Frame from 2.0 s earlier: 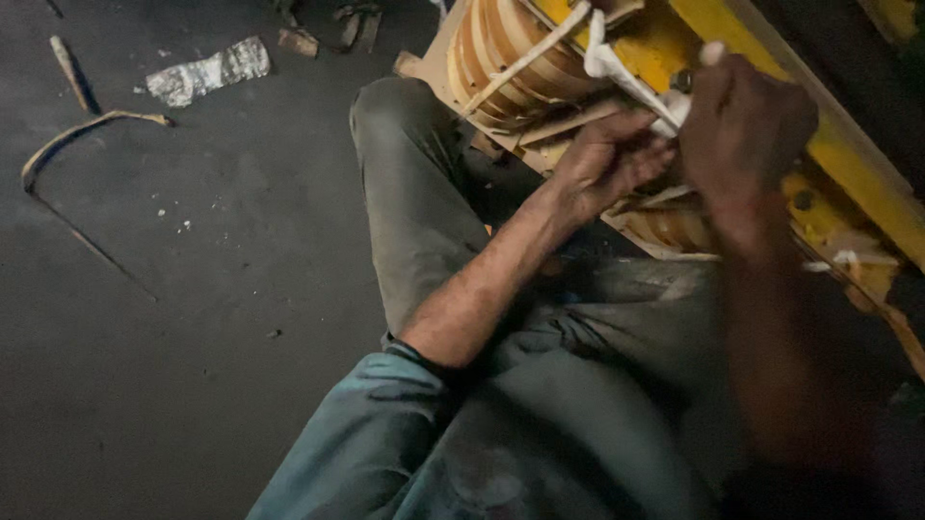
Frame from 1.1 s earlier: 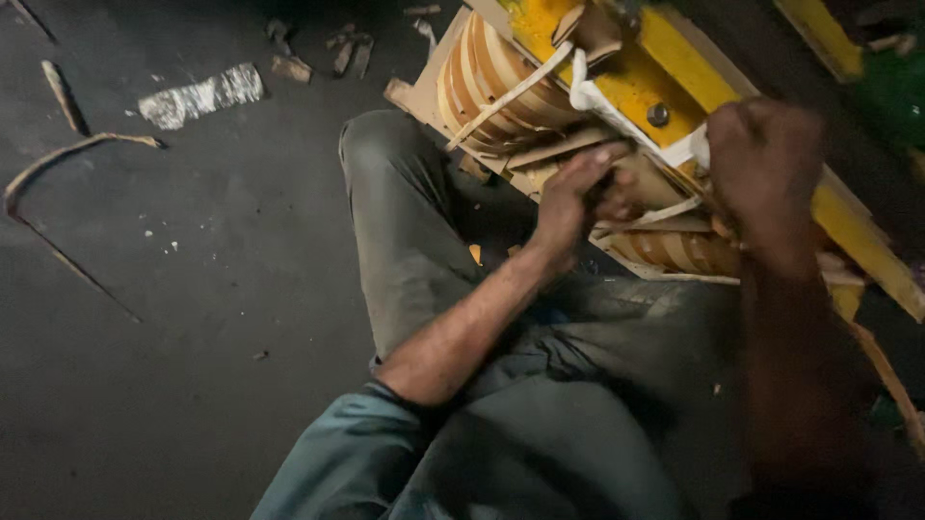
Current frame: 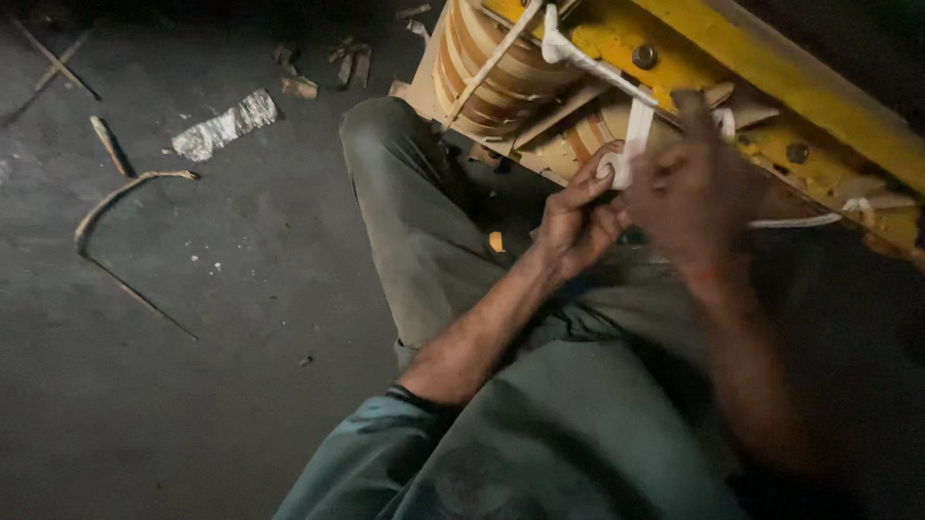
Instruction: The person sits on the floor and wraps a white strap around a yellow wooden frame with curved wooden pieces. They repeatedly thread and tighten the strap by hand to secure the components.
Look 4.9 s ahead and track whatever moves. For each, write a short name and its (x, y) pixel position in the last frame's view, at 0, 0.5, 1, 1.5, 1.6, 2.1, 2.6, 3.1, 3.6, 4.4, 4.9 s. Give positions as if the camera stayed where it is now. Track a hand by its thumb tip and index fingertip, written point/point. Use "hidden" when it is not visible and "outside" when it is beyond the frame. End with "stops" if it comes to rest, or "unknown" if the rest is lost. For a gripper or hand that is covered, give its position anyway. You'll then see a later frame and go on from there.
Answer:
roll of white cloth tape: (616, 169) (663, 185) (650, 186) (639, 187) (641, 199) (679, 153) (647, 174) (621, 191) (640, 193) stops
left hand: (598, 175)/(627, 144) (635, 236)/(649, 210) (634, 122)/(662, 121) (620, 191)/(638, 174) (621, 211)/(636, 184) (590, 192)/(603, 186) (635, 130)/(660, 130) (609, 201)/(628, 174) (568, 214)/(585, 204) (650, 121)/(666, 122) (617, 207)/(635, 180)
right hand: (648, 148)/(675, 101) (687, 167)/(680, 172) (664, 98)/(690, 115) (680, 160)/(698, 128) (636, 182)/(678, 138) (705, 128)/(692, 156) (656, 99)/(692, 99) (634, 180)/(665, 151) (655, 173)/(639, 153) (650, 96)/(671, 113) (633, 179)/(682, 133)

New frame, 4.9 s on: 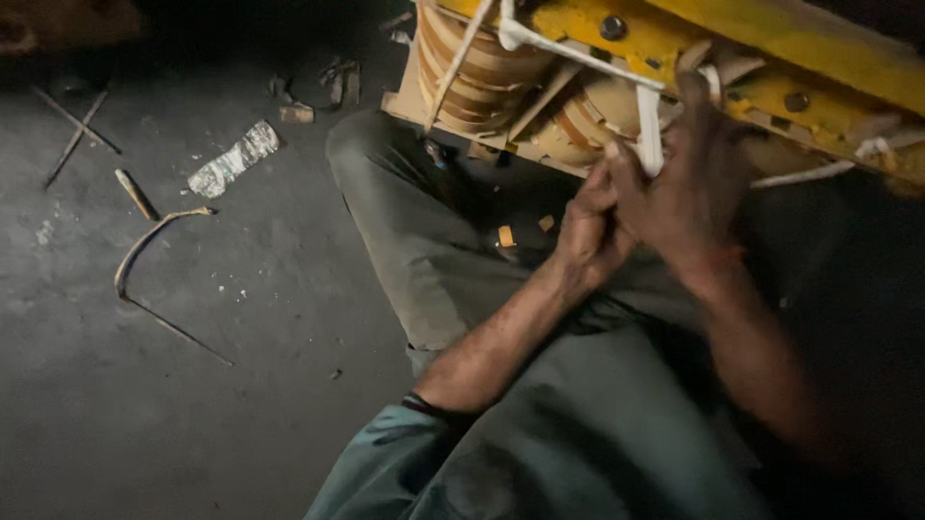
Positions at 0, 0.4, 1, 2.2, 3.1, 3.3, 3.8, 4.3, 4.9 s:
roll of white cloth tape: (645, 157) hidden hidden (717, 142) (670, 135) (654, 160) (708, 157) (690, 160) (669, 165)
left hand: (619, 169)/(638, 136) (600, 199)/(621, 189) (637, 75)/(660, 73) (616, 173)/(635, 169) (650, 123)/(675, 109) (643, 161)/(662, 133) (650, 192)/(672, 172) (673, 90)/(699, 93) (646, 177)/(667, 139)
right hand: (629, 137)/(679, 76) (671, 148)/(663, 120) (650, 46)/(660, 60) (749, 108)/(751, 97) (747, 12)/(740, 46) (684, 125)/(706, 95) (728, 119)/(723, 145) (691, 70)/(733, 72) (667, 144)/(707, 88)

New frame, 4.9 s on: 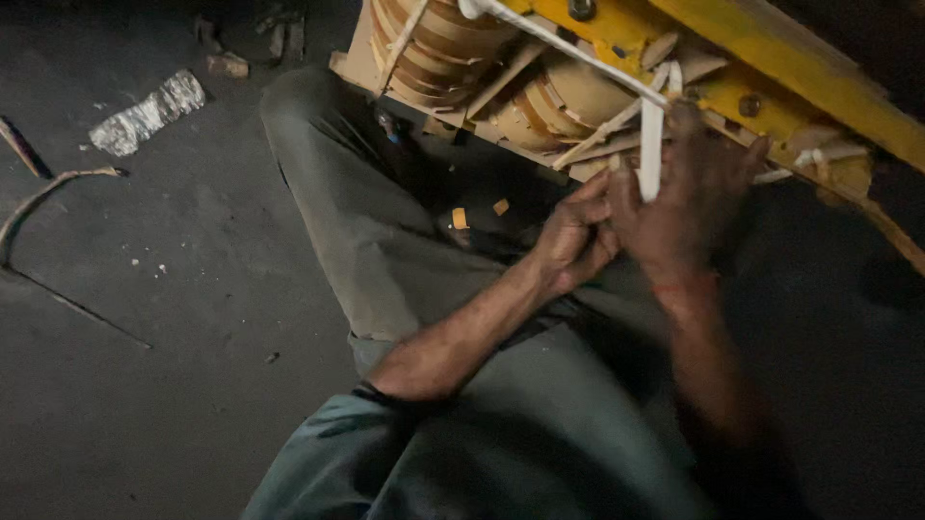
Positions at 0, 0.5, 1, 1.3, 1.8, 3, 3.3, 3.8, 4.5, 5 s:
roll of white cloth tape: (639, 179) (697, 133) (658, 150) (639, 158) (638, 181) (629, 144) (622, 168) (642, 216) (627, 184) (615, 160)
left hand: (616, 189)/(636, 153) (589, 152)/(609, 144) (645, 108)/(665, 87) (628, 148)/(648, 121) (617, 213)/(635, 185) (617, 158)/(631, 134) (598, 190)/(607, 169) (588, 181)/(596, 165) (619, 154)/(620, 108) (591, 154)/(605, 134)
right hand: (639, 160)/(678, 110) (708, 109)/(693, 123) (649, 108)/(677, 81) (719, 71)/(712, 95) (644, 162)/(654, 120) (703, 165)/(751, 131) (629, 174)/(693, 128) (665, 204)/(675, 160) (627, 131)/(607, 128) (633, 193)/(645, 173)

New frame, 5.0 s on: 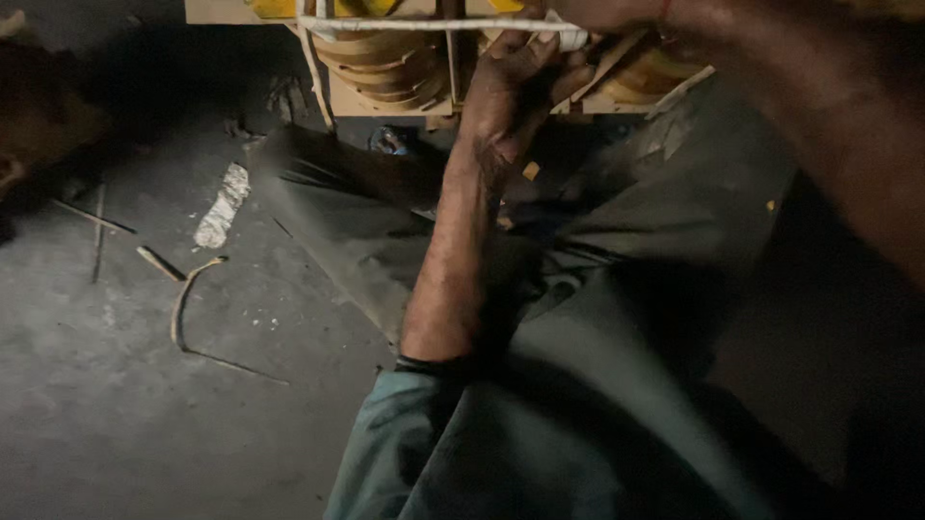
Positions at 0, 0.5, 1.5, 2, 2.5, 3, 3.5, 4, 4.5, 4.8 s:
roll of white cloth tape: (567, 36) (570, 68) outside (661, 3) (624, 36) (639, 40) outside outside hidden hidden
left hand: (547, 44)/(559, 8) (553, 88)/(559, 55) (640, 42)/outside (657, 12)/outside outside (595, 22)/outside (637, 59)/(704, 7) outside (561, 31)/outside (530, 27)/outside
right hand: (584, 67)/(593, 35) (599, 44)/outside outside (692, 38)/(648, 17) (647, 24)/(629, 14) (657, 57)/(632, 36) (648, 44)/(624, 43) outside outside outside

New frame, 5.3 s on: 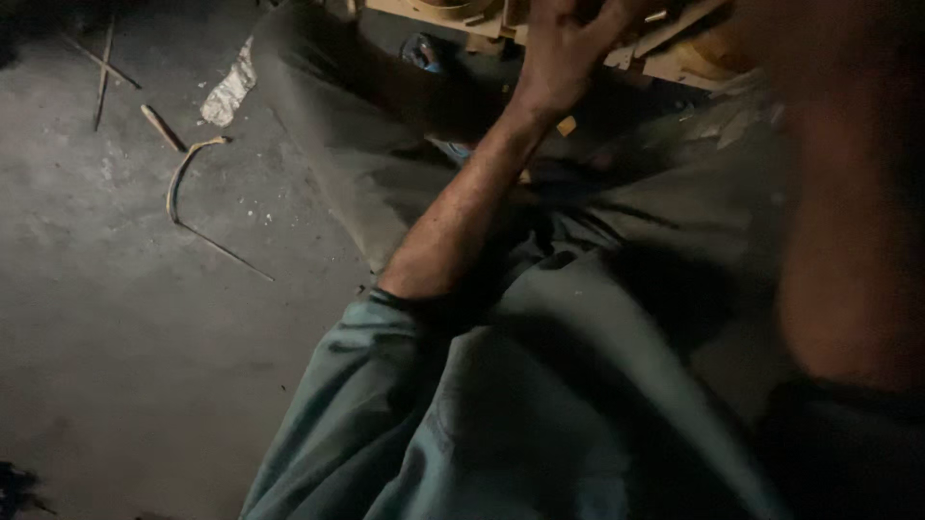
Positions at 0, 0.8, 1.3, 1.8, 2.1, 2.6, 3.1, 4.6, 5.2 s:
roll of white cloth tape: hidden (672, 83) (739, 34) outside outside (651, 9) outside hidden hidden
left hand: (631, 2)/outside (629, 46)/(621, 1) (686, 27)/outside outside outside (629, 39)/outside (668, 9)/outside (674, 2)/outside (647, 126)/(642, 113)
right hand: (677, 67)/(696, 29) (697, 76)/(672, 38) (775, 49)/(737, 36) outside outside (718, 18)/outside outside outside (665, 44)/(663, 13)

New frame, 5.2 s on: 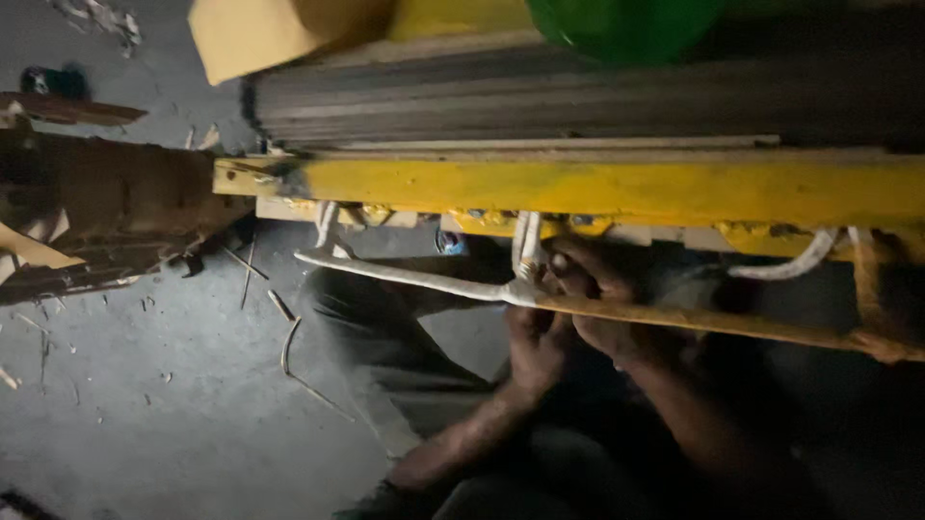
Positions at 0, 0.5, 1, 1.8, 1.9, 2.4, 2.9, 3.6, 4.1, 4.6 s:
roll of white cloth tape: hidden hidden (556, 240) (543, 253) (539, 251) (526, 264) (497, 261) (546, 268) (582, 273) (545, 270)
left hand: (569, 312)/(567, 299) (527, 283)/(529, 268) (524, 288)/(520, 258) (541, 285)/(525, 233) (537, 284)/(517, 231) (534, 281)/(506, 233) (496, 289)/(491, 261) (594, 335)/(597, 323) (525, 285)/(515, 240) (500, 305)/(487, 247)
right hand: (556, 264)/(549, 242) (599, 300)/(576, 261) (589, 271)/(573, 247) (539, 278)/(554, 222) (537, 279)/(544, 216) (520, 299)/(533, 203) (610, 284)/(633, 237) (579, 303)/(568, 272) (603, 293)/(604, 256) (564, 299)/(562, 264)

